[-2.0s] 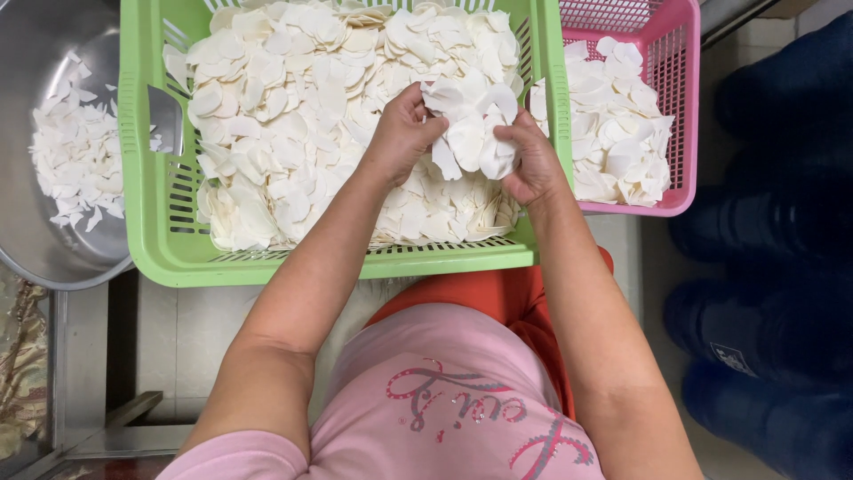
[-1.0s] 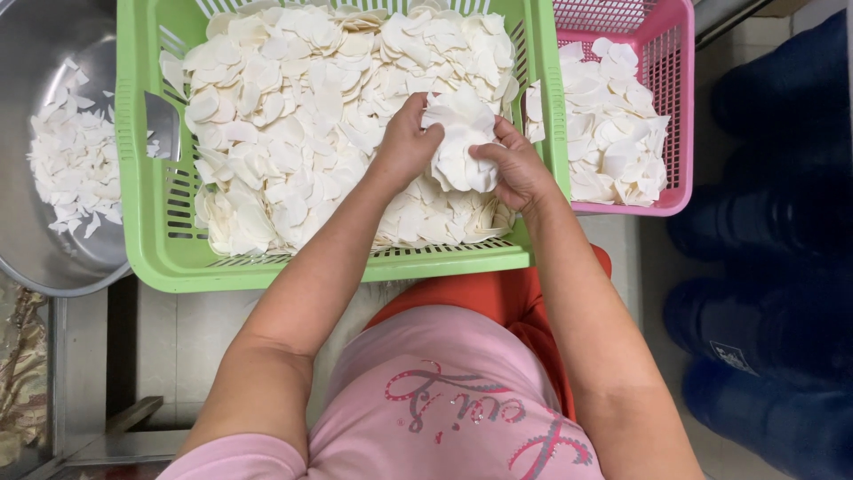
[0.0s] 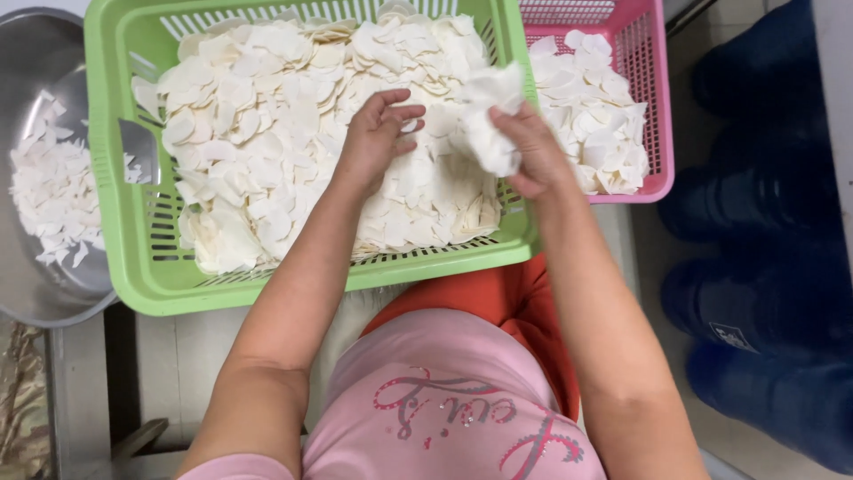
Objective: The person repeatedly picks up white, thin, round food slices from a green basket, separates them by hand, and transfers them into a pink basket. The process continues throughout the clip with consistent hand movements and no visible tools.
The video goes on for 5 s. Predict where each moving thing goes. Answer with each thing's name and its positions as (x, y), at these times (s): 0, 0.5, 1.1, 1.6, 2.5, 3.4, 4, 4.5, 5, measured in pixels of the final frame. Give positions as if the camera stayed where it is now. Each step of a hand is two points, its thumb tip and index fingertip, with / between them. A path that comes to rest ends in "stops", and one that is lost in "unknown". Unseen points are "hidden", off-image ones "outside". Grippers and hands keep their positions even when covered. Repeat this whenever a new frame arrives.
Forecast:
bunch of white slices: (490, 120) (608, 139) hidden hidden hidden hidden hidden hidden hidden
small white slice fragment: hidden hidden hidden (401, 123) (350, 141) outside hidden hidden hidden
left hand: (395, 119)/(406, 94) (387, 108)/(388, 96) (427, 152)/(424, 157) (393, 132)/(399, 123) (362, 155)/(363, 138) (27, 142)/outside (333, 191)/(328, 164) (397, 186)/(385, 168) (405, 193)/(388, 161)
right hand: (483, 109)/(488, 93) (612, 127)/(621, 119) (597, 90)/(598, 67) (473, 188)/(464, 188) (388, 182)/(382, 177) (434, 137)/(431, 124) (443, 133)/(444, 118) (427, 184)/(422, 159) (414, 196)/(415, 155)

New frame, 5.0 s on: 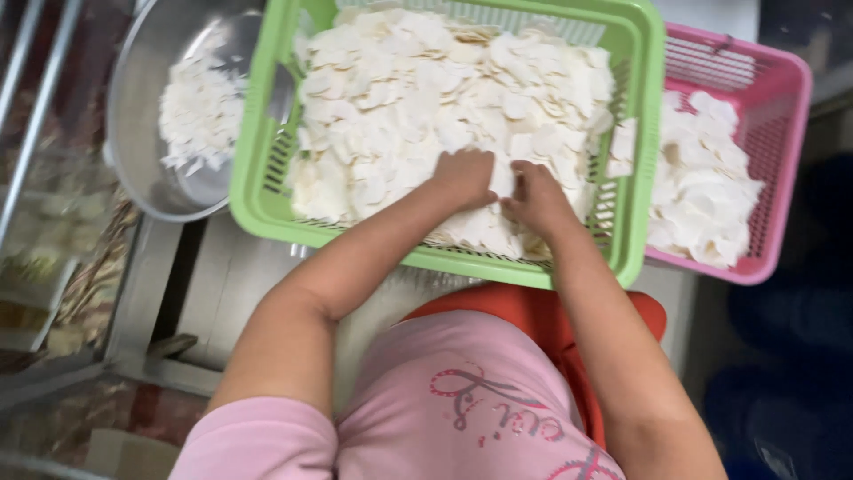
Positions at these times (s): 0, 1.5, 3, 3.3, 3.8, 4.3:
small bunch of white slices: hidden hidden (548, 130) (555, 138) (556, 144) (572, 146)
left hand: (497, 196)/(488, 163) (491, 108)/(491, 115) (543, 128)/(536, 105) (544, 144)/(546, 115) (537, 132)/(535, 117) (545, 144)/(544, 127)
right hand: (503, 201)/(515, 165) (527, 178)/(522, 164) (554, 139)/(569, 140) (549, 140)/(561, 127) (559, 138)/(570, 126) (574, 138)/(590, 121)

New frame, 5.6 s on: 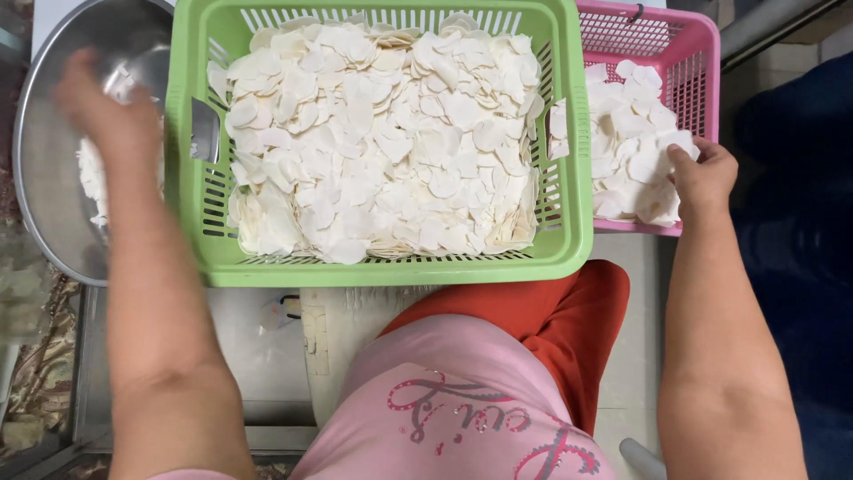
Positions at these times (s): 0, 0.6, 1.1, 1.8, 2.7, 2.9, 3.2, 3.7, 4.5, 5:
left hand: (132, 93)/(92, 52) (435, 86)/(462, 73) (477, 90)/(493, 62) (491, 101)/(512, 61) (473, 79)/(484, 66) (465, 82)/(483, 65) (501, 140)/(527, 106) (496, 168)/(504, 146) (519, 184)/(521, 177) (523, 167)/(518, 142)
right hand: (671, 144)/(691, 139) (672, 123)/(684, 104) (512, 153)/(514, 134) (506, 161)/(503, 145) (505, 164)/(498, 149) (507, 164)/(501, 148) (562, 126)/(522, 139) (552, 132)/(511, 122) (566, 135)/(522, 119) (552, 132)/(512, 127)

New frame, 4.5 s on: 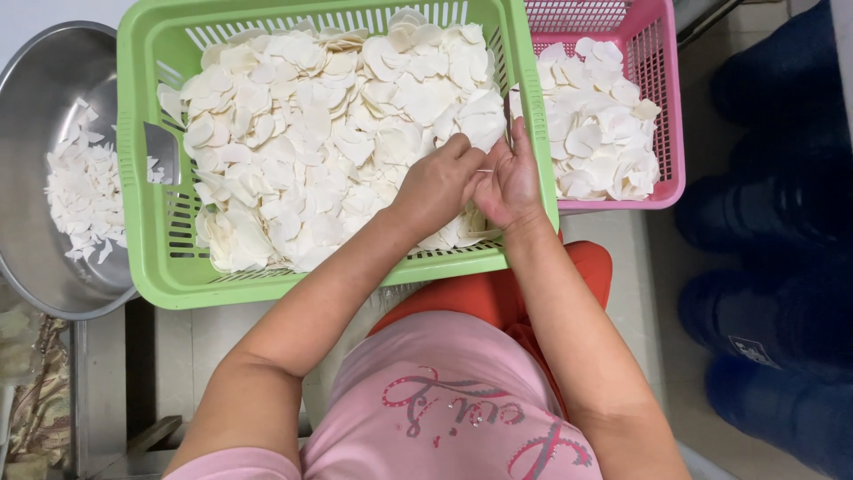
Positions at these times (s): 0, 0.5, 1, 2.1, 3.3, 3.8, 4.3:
stack of white slices: (480, 127) (479, 132) (472, 137) (473, 143) (490, 131) (491, 136) (485, 138)
left hand: (481, 174)/(482, 167) (482, 156)/(474, 132) (432, 114)/(431, 112) (429, 107)/(422, 103) (485, 169)/(484, 167) (476, 143)/(464, 137) (460, 123)/(456, 118)
right hand: (522, 120)/(477, 108) (507, 118)/(466, 118) (502, 122)/(468, 108) (503, 127)/(470, 111) (542, 117)/(494, 109) (505, 125)/(485, 108) (503, 119)/(479, 105)

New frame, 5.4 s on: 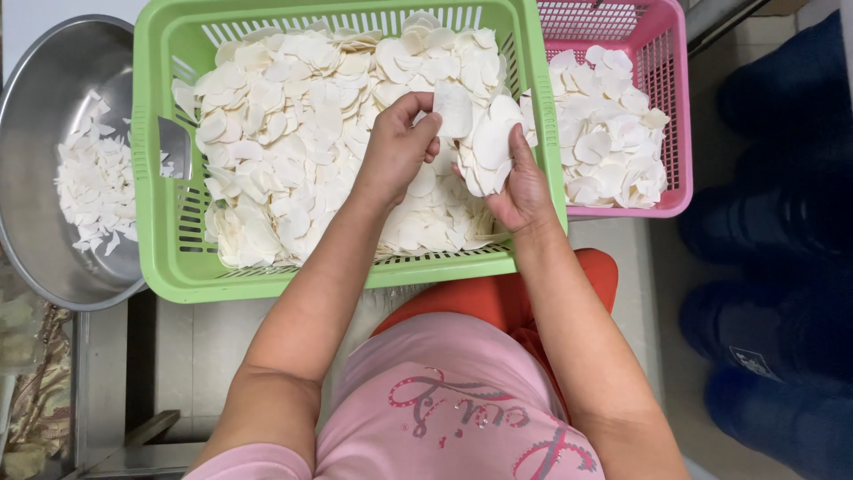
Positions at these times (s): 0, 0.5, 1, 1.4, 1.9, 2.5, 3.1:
stack of white slices: (489, 145) (516, 131) (631, 129) (607, 121) hidden hidden hidden
broken white slice: (452, 111) (78, 93) hidden hidden hidden hidden hidden
thin white slice: hidden hidden hidden hidden hidden (459, 110) (637, 107)
left hand: (432, 118)/(445, 107) (80, 114)/(77, 106) (65, 138)/(58, 167) (167, 111)/(155, 85) (373, 100)/(385, 92) (451, 121)/(454, 109) (438, 135)/(436, 95)
right hand: (518, 121)/(481, 118) (557, 113)/(511, 97) (643, 108)/(644, 113) (615, 98)/(628, 102) (643, 109)/(644, 105) (458, 123)/(466, 101) (633, 104)/(648, 85)

